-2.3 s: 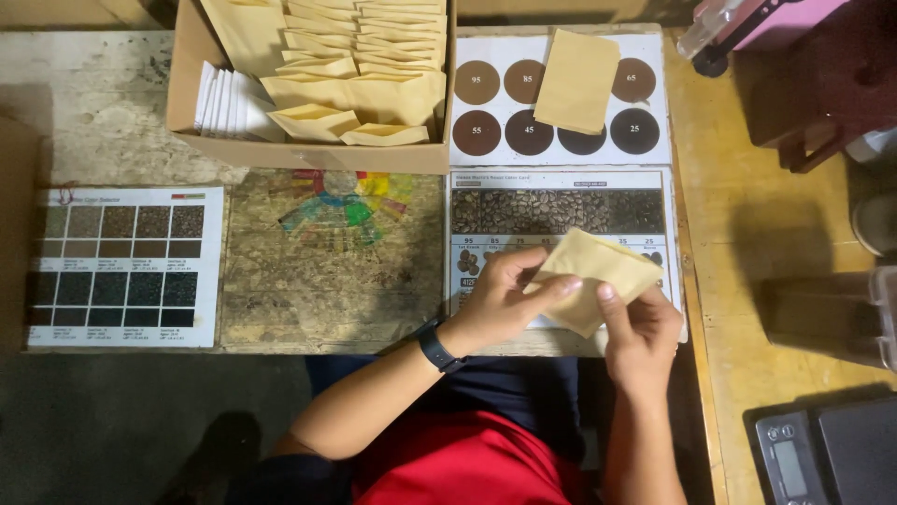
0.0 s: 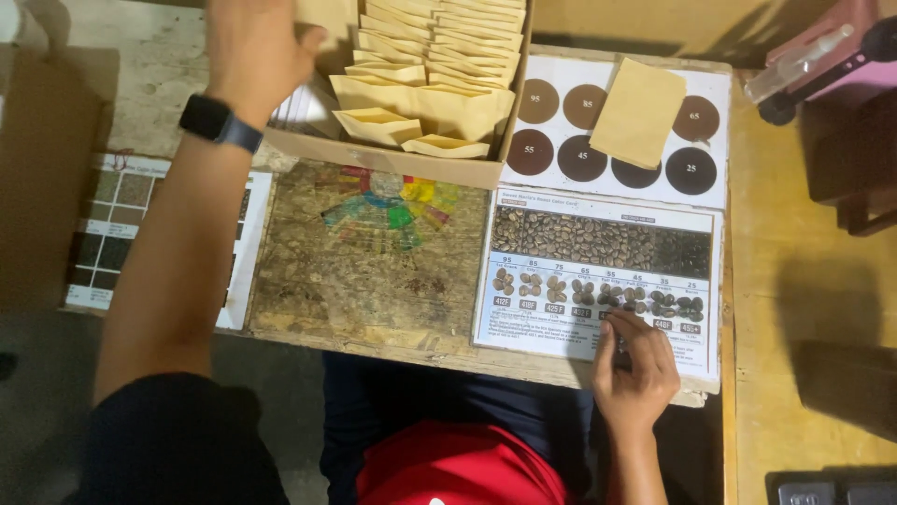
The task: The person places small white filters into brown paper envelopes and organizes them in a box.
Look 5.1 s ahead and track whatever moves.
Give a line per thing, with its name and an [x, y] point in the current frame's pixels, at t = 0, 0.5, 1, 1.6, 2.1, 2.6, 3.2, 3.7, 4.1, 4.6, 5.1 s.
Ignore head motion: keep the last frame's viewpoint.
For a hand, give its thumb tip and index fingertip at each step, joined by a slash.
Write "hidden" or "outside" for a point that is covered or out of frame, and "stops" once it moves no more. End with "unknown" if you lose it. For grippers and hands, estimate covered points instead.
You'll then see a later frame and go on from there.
small white filter: hidden hidden [315, 98] [259, 53] [566, 284] [575, 318] [600, 317] [606, 331] [619, 334] [618, 303] [616, 303]
right hand: [608, 324]/[610, 320] [609, 324]/[609, 320] [607, 325]/[608, 321] [607, 324]/[608, 319] [559, 317]/[553, 311] [599, 326]/[595, 327] [630, 325]/[633, 318] [640, 326]/[639, 322] stops

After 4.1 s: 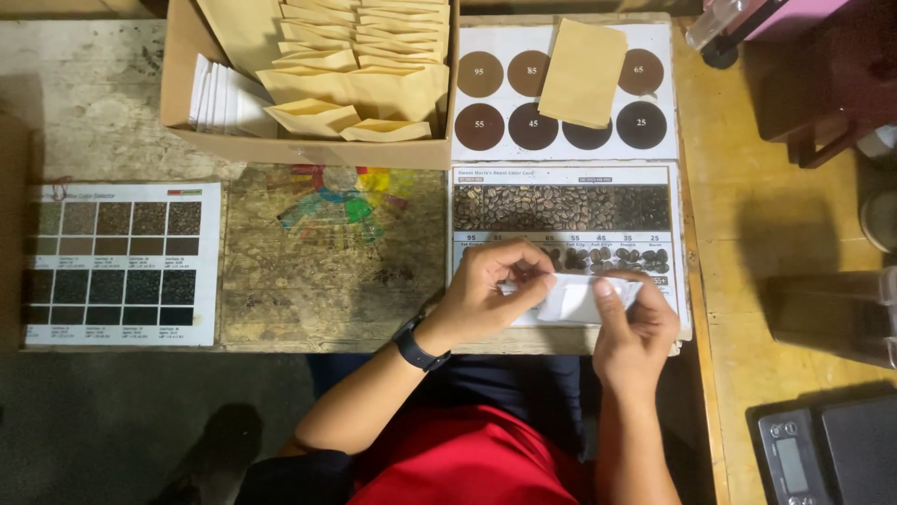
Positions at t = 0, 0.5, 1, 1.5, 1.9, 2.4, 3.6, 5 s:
small white filter: [583, 299] [580, 269] [578, 269] [582, 271] [564, 260] stops
brown paper envelope: [583, 73] [583, 73] [583, 73] [583, 73] [583, 73] [583, 73] [576, 78] [552, 207]
left hand: [550, 280]/[559, 277] [547, 268]/[546, 274] [558, 286]/[556, 279] [568, 301]/[560, 292] [493, 263]/[502, 237] [212, 76]/[217, 85] [556, 106]/[537, 122] [577, 265]/[578, 268]
right hand: [599, 285]/[597, 283] [598, 283]/[590, 280] [604, 287]/[595, 282] [612, 290]/[599, 291] [615, 270]/[647, 255] [605, 272]/[618, 259] [605, 275]/[610, 275] [596, 267]/[590, 267]

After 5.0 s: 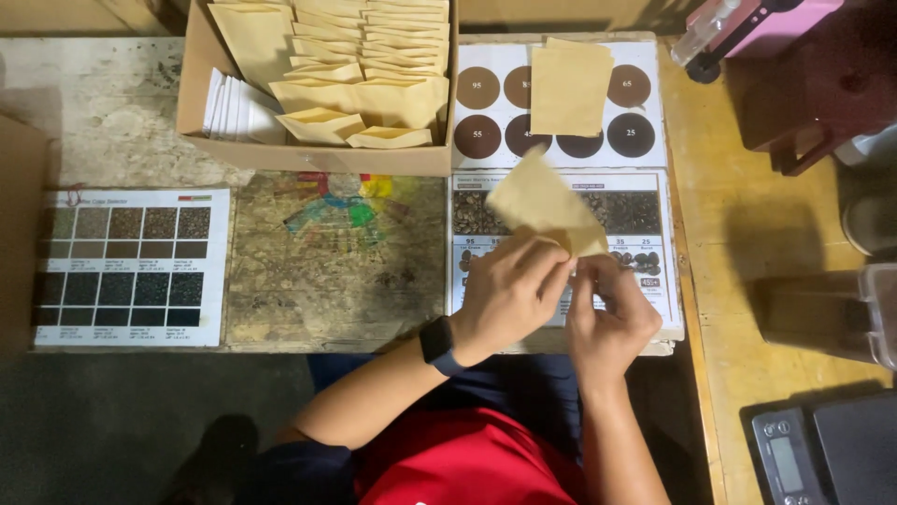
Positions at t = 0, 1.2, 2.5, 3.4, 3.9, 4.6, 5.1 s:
small white filter: [559, 258] [559, 258] [567, 259] [554, 309] [554, 311] [544, 308] [546, 306]
brown paper envelope: [547, 205] [534, 255] [492, 227] [509, 231] [514, 231] [514, 226] [520, 227]
left hand: [571, 259]/[572, 263] [549, 225]/[536, 182] [479, 189]/[496, 165] [510, 213]/[522, 152] [517, 225]/[531, 151] [524, 229]/[531, 153] [537, 234]/[547, 161]
right hand: [589, 264]/[584, 263] [548, 277]/[544, 254] [546, 275]/[594, 255] [566, 291]/[572, 269] [573, 278]/[571, 274] [561, 272]/[563, 272] [555, 266]/[574, 270]

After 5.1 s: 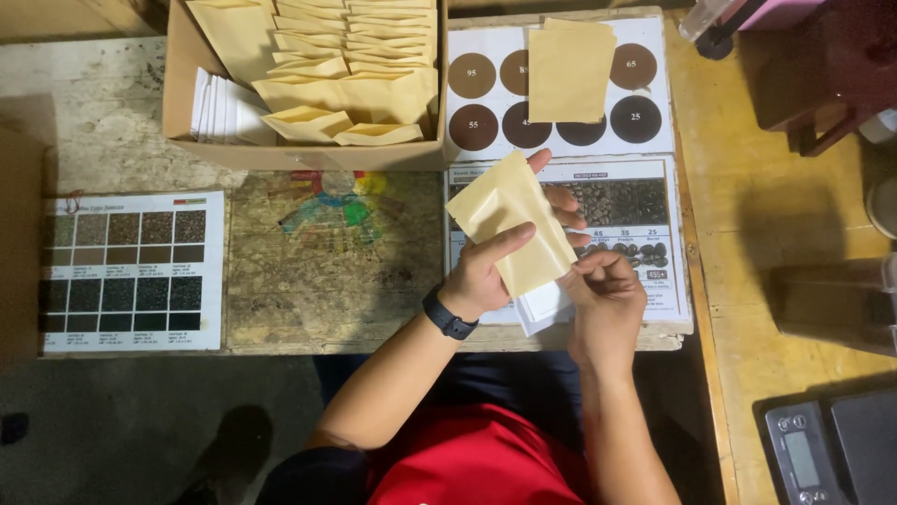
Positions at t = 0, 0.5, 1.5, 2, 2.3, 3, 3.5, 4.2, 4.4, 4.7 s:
small white filter: [544, 303] [555, 296] [546, 293] [552, 291] [556, 291] [569, 284] [537, 288] [544, 282] [545, 288] [610, 274]
brown paper envelope: [512, 224] [513, 226] [535, 216] [529, 213] [513, 219] [531, 206] [511, 208] [514, 205] [523, 211] [562, 200]
left hand: [530, 231]/[540, 152] [530, 230]/[549, 160] [517, 274]/[536, 239] [532, 267]/[557, 227] [527, 242]/[552, 163] [540, 216]/[565, 191] [516, 205]/[553, 177] [533, 211]/[562, 198] [542, 215]/[567, 210] [531, 221]/[554, 188]
right hand: [553, 261]/[573, 264] [566, 272]/[595, 258] [549, 289]/[567, 263] [559, 291]/[576, 259] [561, 290]/[572, 262] [575, 266]/[568, 267] [537, 269]/[532, 283] [541, 263]/[556, 257] [555, 265]/[546, 241] [580, 252]/[588, 239]

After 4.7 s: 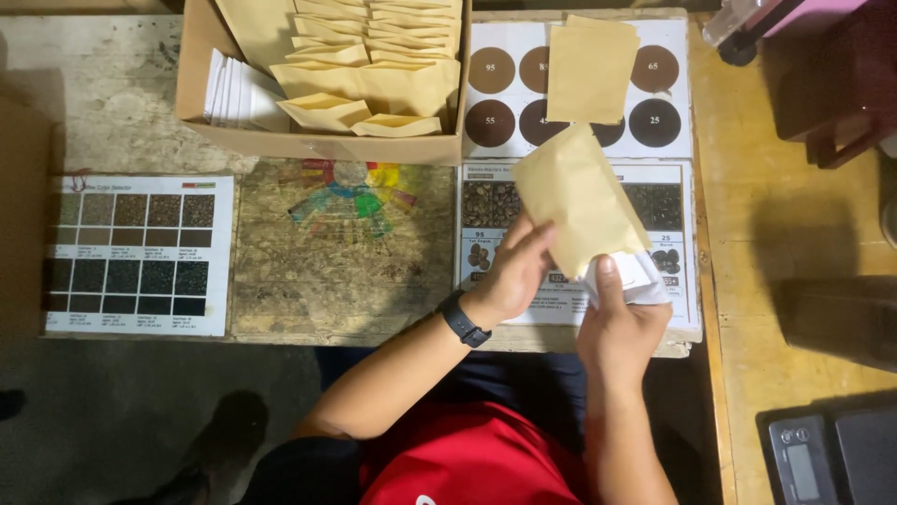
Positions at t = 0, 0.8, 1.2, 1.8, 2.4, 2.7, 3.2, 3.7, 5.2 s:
small white filter: [625, 278] [585, 280] [571, 275] [567, 277] [574, 280] hidden hidden hidden hidden
brown paper envelope: [580, 201] [544, 205] [542, 200] [543, 200] [554, 210] [551, 228] [577, 238] [608, 214] [241, 38]
left hand: [548, 221]/[572, 188] [552, 215]/[597, 185] [555, 222]/[600, 184] [564, 226]/[602, 191] [578, 256]/[610, 223] [560, 250]/[599, 193] [586, 259]/[620, 240] [575, 235]/[577, 217] [241, 32]/[222, 20]
right hand: [595, 254]/[605, 241] [579, 268]/[564, 256] [568, 261]/[572, 244] [579, 271]/[572, 251] [578, 269]/[577, 246] [569, 265]/[572, 241] [584, 270]/[594, 247] [661, 262]/[657, 235] [615, 291]/[618, 282]

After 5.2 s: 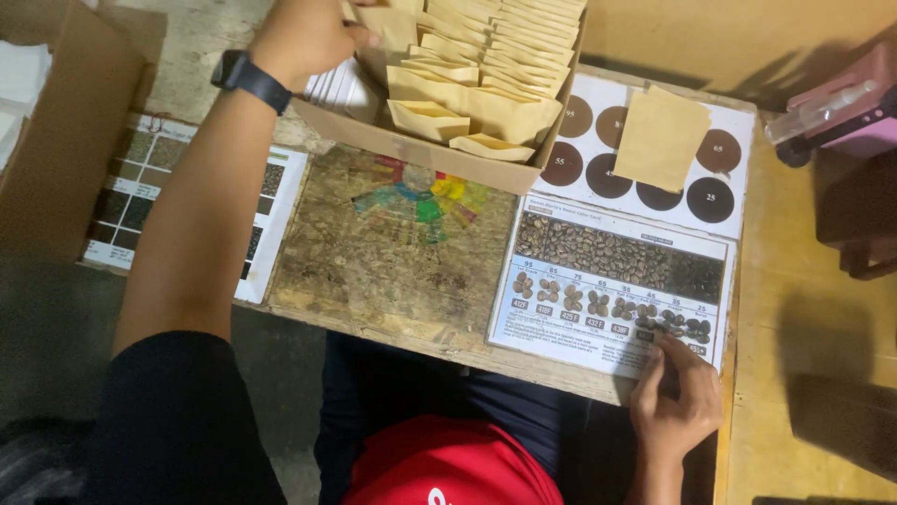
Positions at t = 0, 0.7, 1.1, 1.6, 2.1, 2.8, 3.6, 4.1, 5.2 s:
small white filter: hidden hidden hidden [349, 83] [398, 99] [643, 315] [635, 305] [646, 273] [646, 273]
brown paper envelope: [660, 139] [660, 139] [660, 139] [660, 139] [660, 139] [660, 139] [660, 139] [660, 139] [566, 316]
left hand: [373, 27]/[358, 12] [362, 45]/[336, 56] [344, 61]/[353, 64] [342, 50]/[336, 52] [349, 64]/[354, 61] [638, 321]/[636, 307] [619, 309]/[621, 287] [604, 270]/[601, 224] [606, 348]/[619, 276]
right hand: [661, 349]/[665, 341] [664, 351]/[666, 345] [663, 353]/[667, 347] [664, 352]/[665, 345] [649, 348]/[652, 336] [643, 328]/[664, 321] [641, 314]/[640, 311] [686, 234]/[703, 226] [576, 334]/[581, 327]

